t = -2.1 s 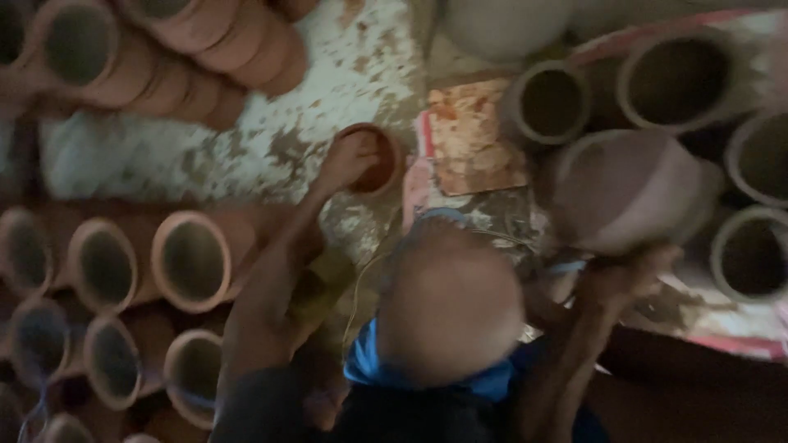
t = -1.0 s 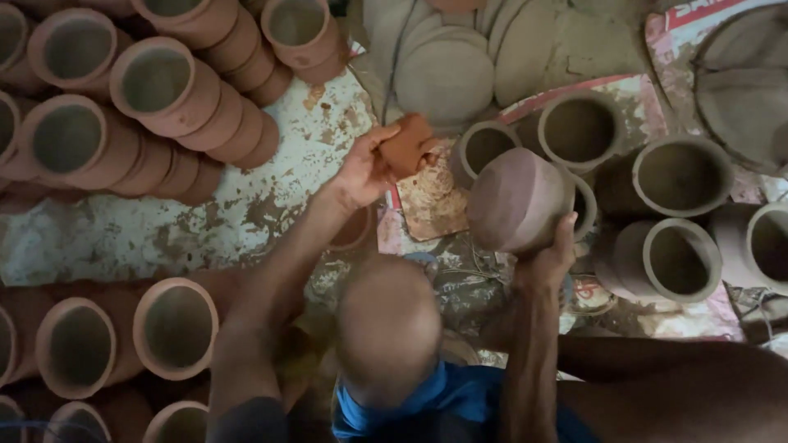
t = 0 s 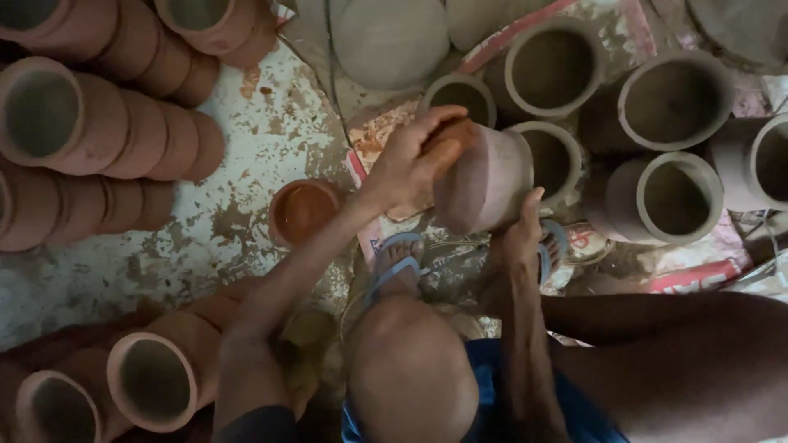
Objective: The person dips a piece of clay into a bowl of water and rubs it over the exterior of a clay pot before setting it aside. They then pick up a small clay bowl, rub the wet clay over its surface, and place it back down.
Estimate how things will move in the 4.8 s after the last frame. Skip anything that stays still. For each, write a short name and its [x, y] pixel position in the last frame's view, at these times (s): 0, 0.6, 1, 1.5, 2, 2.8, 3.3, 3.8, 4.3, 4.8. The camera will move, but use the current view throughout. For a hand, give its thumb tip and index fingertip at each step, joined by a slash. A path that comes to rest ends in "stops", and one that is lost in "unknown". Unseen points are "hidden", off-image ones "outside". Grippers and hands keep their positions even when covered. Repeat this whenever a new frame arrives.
wet orange clay piece: [451, 138] [497, 143] [438, 167] [544, 172] [513, 222] [506, 239] [527, 233] [464, 176] [463, 141] [516, 166]
small round clay pot: [483, 178] [499, 189] [509, 182] [511, 197] [513, 179] [560, 176] [540, 174] [554, 187] [566, 192] [562, 179]
left hand: [456, 144]/[464, 113] [493, 170]/[514, 150] [447, 178]/[451, 152] [534, 190]/[553, 178] [506, 249]/[530, 247] [502, 247]/[514, 245] [526, 243]/[546, 236] [474, 175]/[479, 148] [464, 144]/[475, 111] [519, 205]/[544, 187]
right hand: [543, 192]/[509, 175] [565, 194]/[521, 169] [582, 198]/[544, 166] [578, 192]/[539, 166] [588, 197]/[545, 171] [565, 214]/[544, 198] [616, 245]/[612, 205] [618, 238]/[584, 187] [610, 231]/[577, 182] [594, 278]/[568, 234]

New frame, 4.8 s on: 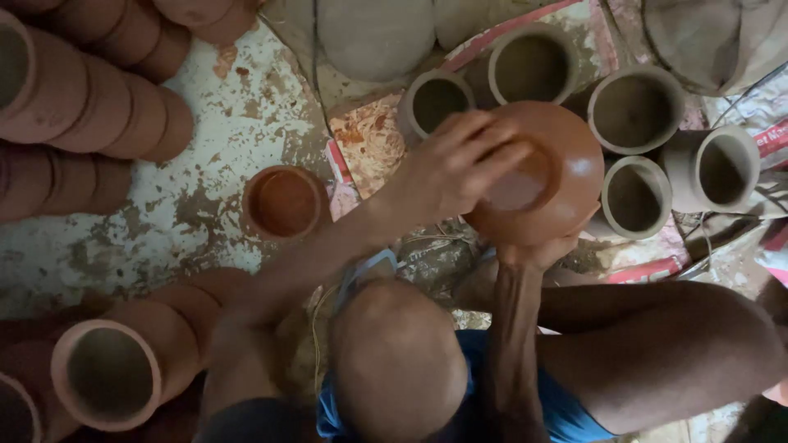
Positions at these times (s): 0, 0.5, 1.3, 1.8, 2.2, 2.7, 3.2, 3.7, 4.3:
wet orange clay piece: [502, 154] [498, 199] [494, 175] [456, 166] [529, 207] [445, 188] [474, 170] [490, 143] [488, 165]
small round clay pot: [534, 172] [526, 173] [540, 185] [529, 177] [501, 167] [512, 177] [487, 194] [470, 192] [461, 201]
left hand: [504, 191]/[529, 173] [495, 206]/[523, 182] [508, 188]/[522, 162] [468, 180]/[474, 148] [518, 225]/[537, 220] [456, 185]/[459, 161] [479, 188]/[490, 165] [492, 160]/[504, 154] [483, 187]/[499, 187]
right hand: [563, 265]/[539, 224] [603, 216]/[572, 170] [595, 230]/[567, 188] [576, 206]/[547, 170] [567, 215]/[535, 197] [585, 209]/[558, 173] [566, 189]/[507, 169] [554, 199]/[472, 189] [556, 186]/[470, 182]

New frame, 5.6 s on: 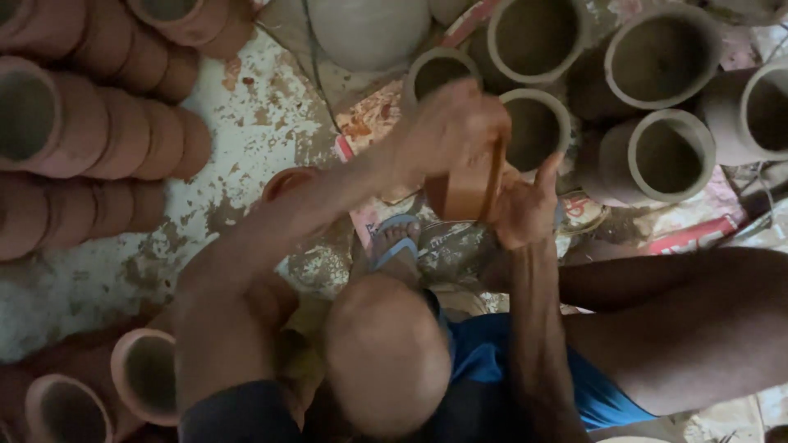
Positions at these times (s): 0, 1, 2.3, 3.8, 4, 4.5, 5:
wet orange clay piece: [490, 126] [487, 118] [475, 159] [486, 125] [464, 210] [468, 209] [501, 147]
small round clay pot: [465, 170] [465, 169] [459, 158] [460, 173] [451, 161] [465, 164] [464, 173]
left hand: [485, 148]/[491, 144] [484, 137]/[494, 127] [471, 184]/[485, 170] [484, 145]/[487, 131] [465, 204]/[478, 193] [460, 208]/[475, 197] [495, 170]/[504, 157]
right hand: [556, 158]/[467, 149] [557, 160]/[470, 149] [556, 152]/[467, 142] [535, 164]/[458, 156] [539, 160]/[466, 152] [555, 158]/[474, 143] [553, 167]/[472, 147]

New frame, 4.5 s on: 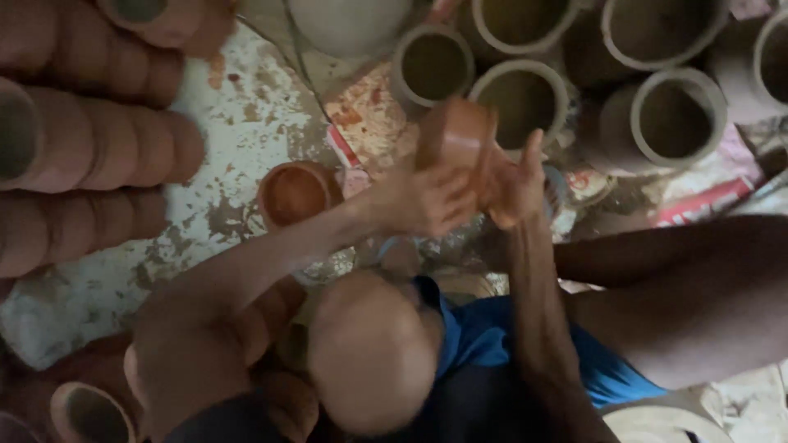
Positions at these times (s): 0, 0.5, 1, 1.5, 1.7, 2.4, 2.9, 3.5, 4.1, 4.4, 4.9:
wet orange clay piece: [462, 194] [489, 127] [457, 68] [259, 95] [233, 142] [262, 156] [294, 114] [349, 98] [294, 164] [286, 162] [325, 128]
small round clay pot: [456, 148] [455, 158] [426, 157] [375, 142] [344, 151] [329, 116] [336, 129] [357, 130] [334, 131] [357, 133] [347, 134]
left hand: [453, 193]/[467, 181] [484, 151]/[494, 137] [465, 80]/[472, 76] [269, 89]/[264, 60] [232, 137]/[226, 112] [263, 157]/[259, 140] [295, 105]/[297, 91] [353, 126]/[359, 112] [301, 159]/[302, 150] [290, 155]/[289, 146] [326, 123]/[319, 113]
right hand: [548, 134]/[465, 124] [547, 144]/[464, 129] [518, 142]/[442, 134] [418, 120]/[404, 120] [376, 122]/[377, 127] [333, 152]/[328, 138] [365, 178]/[348, 157] [404, 159]/[391, 154] [363, 176]/[350, 142] [398, 171]/[401, 166] [366, 174]/[363, 134]

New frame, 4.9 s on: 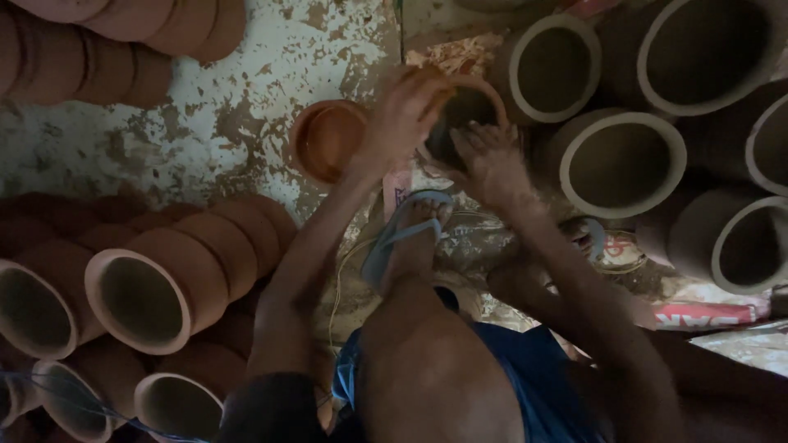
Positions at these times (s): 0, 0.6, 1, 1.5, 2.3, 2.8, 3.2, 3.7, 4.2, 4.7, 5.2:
wet orange clay piece: [431, 96] [424, 155] [384, 147] [359, 128] [354, 118] [361, 137] [363, 145] [363, 151] [666, 77] [742, 158] [606, 146]
small round clay pot: [463, 123] [461, 115] [446, 120] [455, 91] outside outside stops
round clay bowl pot: [552, 69] [552, 69] [552, 69] [552, 69] [552, 69] [555, 46] [513, 47] [554, 26] [602, 130] [611, 137] [618, 137]
left hand: [435, 92]/[433, 75] [433, 166]/[439, 149] [395, 146]/[402, 138] [366, 124]/[368, 113] [363, 121]/[361, 109] [370, 145]/[366, 125] [370, 150]/[363, 133] [365, 149]/[364, 131] [664, 87]/[692, 51] [662, 201]/[710, 206] [587, 157]/[617, 144]
right hand: [446, 165]/[464, 119] [490, 163]/[495, 163] [442, 155]/[437, 125] [436, 133]/[420, 82] outside [496, 43]/[533, 29] [567, 31]/[528, 14] [617, 63]/[600, 13] [709, 195]/[677, 133] [739, 202]/[695, 138] [710, 193]/[690, 143]

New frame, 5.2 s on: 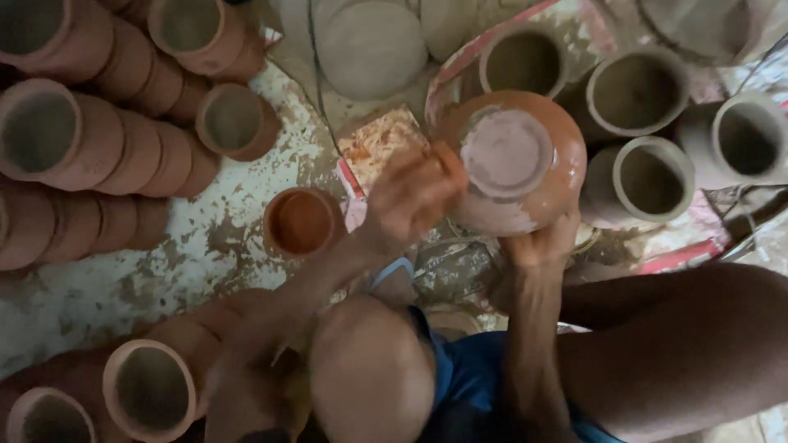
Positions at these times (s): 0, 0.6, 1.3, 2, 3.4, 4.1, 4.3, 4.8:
wet orange clay piece: [446, 170] [509, 208] [451, 125] [478, 112] [545, 143] [501, 172] [539, 200] [532, 206]
round clay bowl pot: [511, 162] [495, 173] [511, 163] [548, 182] [566, 165] [554, 166] [526, 154] [565, 150]
left hand: [441, 181]/[448, 165] [503, 209]/[515, 210] [479, 132]/[486, 122] [491, 110]/[498, 95] [536, 188]/[557, 172] [497, 218]/[527, 205] [530, 216]/[539, 208] [520, 231]/[534, 219]
right hand: [573, 173]/[541, 146] [571, 170]/[532, 156] [578, 191]/[544, 162] [576, 222]/[611, 208] [580, 265]/[590, 239] [584, 306]/[585, 274] [582, 306]/[580, 273] [604, 212]/[594, 181]

